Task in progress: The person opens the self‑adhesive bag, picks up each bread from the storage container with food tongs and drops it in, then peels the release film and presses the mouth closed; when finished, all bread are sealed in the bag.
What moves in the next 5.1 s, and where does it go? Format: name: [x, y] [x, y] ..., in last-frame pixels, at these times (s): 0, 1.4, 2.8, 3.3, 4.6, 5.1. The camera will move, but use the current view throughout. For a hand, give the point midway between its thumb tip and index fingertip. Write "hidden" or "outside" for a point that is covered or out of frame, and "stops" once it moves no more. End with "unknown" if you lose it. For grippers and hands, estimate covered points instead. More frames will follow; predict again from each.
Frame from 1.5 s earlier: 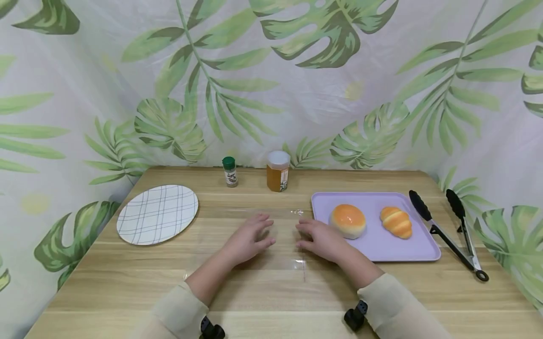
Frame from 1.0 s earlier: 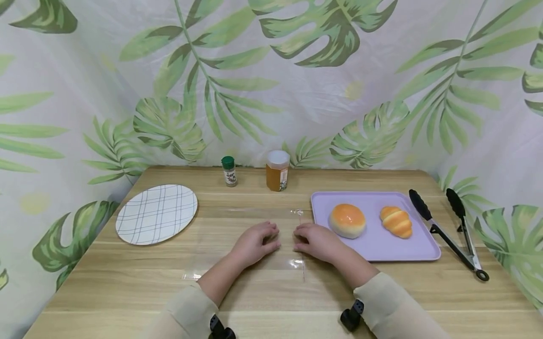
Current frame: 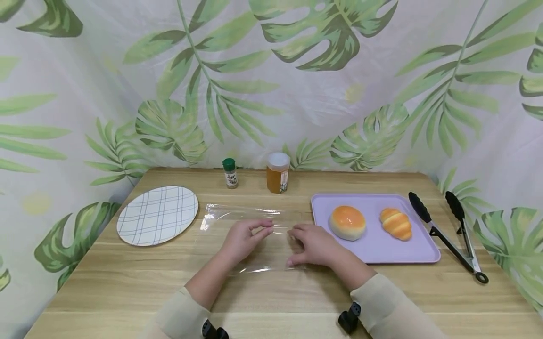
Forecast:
striped croissant: [395, 224] [395, 224] [395, 224] [395, 224] [360, 211] [314, 233]
black and steel food tongs: [451, 237] [451, 237] [443, 236] [433, 248] [399, 237] [357, 242]
right hand: [277, 245] [409, 218] [441, 240] [435, 254] [405, 242] [360, 244]

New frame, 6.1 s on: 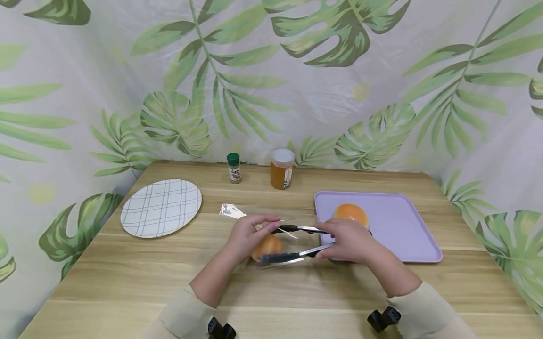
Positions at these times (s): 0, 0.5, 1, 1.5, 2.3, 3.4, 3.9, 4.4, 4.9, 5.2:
striped croissant: [266, 248] [250, 246] [230, 244] [221, 242] stops
round bun: [350, 217] [350, 217] [350, 217] [350, 217] [350, 217] [350, 217] [350, 217] [350, 221] [331, 219] [314, 224]
black and steel food tongs: [302, 242] [289, 243] [284, 244] [284, 244] [284, 241] [376, 234] [383, 238] [388, 239] [372, 235] [355, 237]
left hand: [270, 222] [275, 223] [275, 223] [276, 225] [267, 223] [264, 217] [260, 210] stops
right hand: [305, 240] [293, 241] [287, 242] [282, 242] [289, 238] [375, 240] [386, 245] [388, 245] [374, 242] [358, 241]

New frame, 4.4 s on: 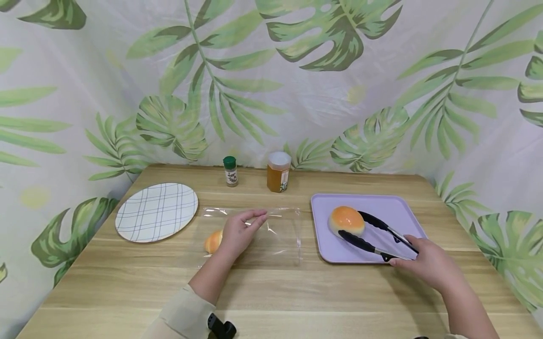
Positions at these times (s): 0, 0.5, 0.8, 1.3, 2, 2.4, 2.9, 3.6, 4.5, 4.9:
round bun: [346, 222] [327, 221] [311, 226] [290, 235] [268, 236] stops
black and steel food tongs: [384, 240] [368, 237] [352, 239] [330, 240] [303, 238] [302, 238] [325, 238] [413, 225] [448, 230] [448, 232]
right hand: [384, 246] [370, 243] [355, 243] [333, 242] [308, 238] [306, 238] [328, 238] [408, 229] [444, 232] [442, 231]

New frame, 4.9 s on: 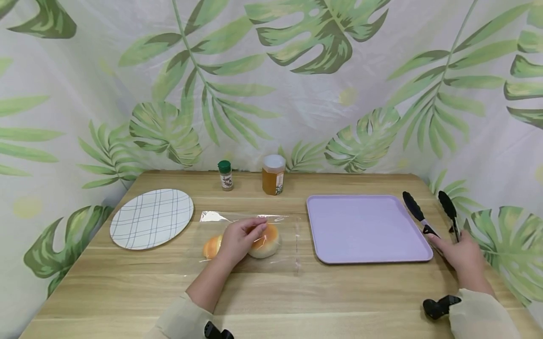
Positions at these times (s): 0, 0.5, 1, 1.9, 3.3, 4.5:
clear plastic bag: [246, 244] [246, 244] [243, 243] [240, 246] [250, 262] [262, 247]
striped croissant: [214, 248] [214, 248] [214, 248] [214, 248] [245, 278] [265, 266]
round bun: [264, 241] [264, 241] [264, 241] [264, 241] [258, 239] [259, 223]
left hand: [257, 223] [255, 219] [249, 212] [256, 219] [241, 216] [229, 197]
right hand: [436, 229] [399, 212] [309, 226] [266, 244] [283, 231] [291, 211]

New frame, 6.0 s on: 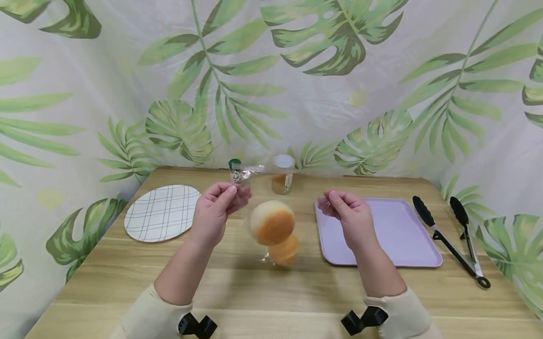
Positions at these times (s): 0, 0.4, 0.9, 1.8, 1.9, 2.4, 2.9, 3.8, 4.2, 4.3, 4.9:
round bun: [271, 223] [274, 221] [279, 230] [279, 231] [279, 230] [277, 232] [278, 233] [278, 230] [276, 228] stops
thin clear release film strip: hidden hidden hidden hidden hidden hidden hidden [266, 189] [296, 179] [302, 177] [348, 172]
left hand: [228, 188] [230, 193] [235, 202] [243, 185] [243, 186] [243, 188] [244, 189] [242, 188] [239, 186] stops
right hand: [317, 194] [317, 195] [317, 206] [244, 184] [241, 183] [241, 185] [243, 184] [266, 179] [300, 172] [308, 172] [362, 168]

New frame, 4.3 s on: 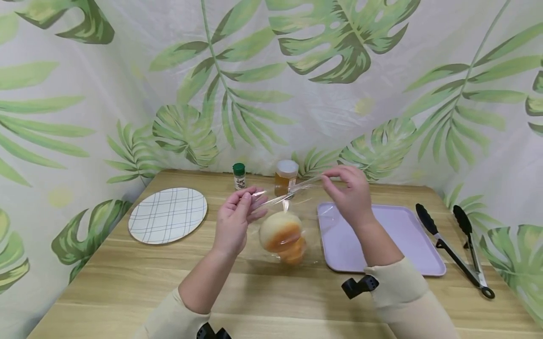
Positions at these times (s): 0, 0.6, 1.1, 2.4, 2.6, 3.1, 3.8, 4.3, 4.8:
thin clear release film strip: [307, 182] [352, 178] [370, 183] [417, 260] [430, 275] [424, 286] [416, 299] hidden hidden
right hand: [313, 177] [366, 175] [403, 178] [438, 245] [437, 263] [450, 283] [443, 251] [330, 198] [323, 192]

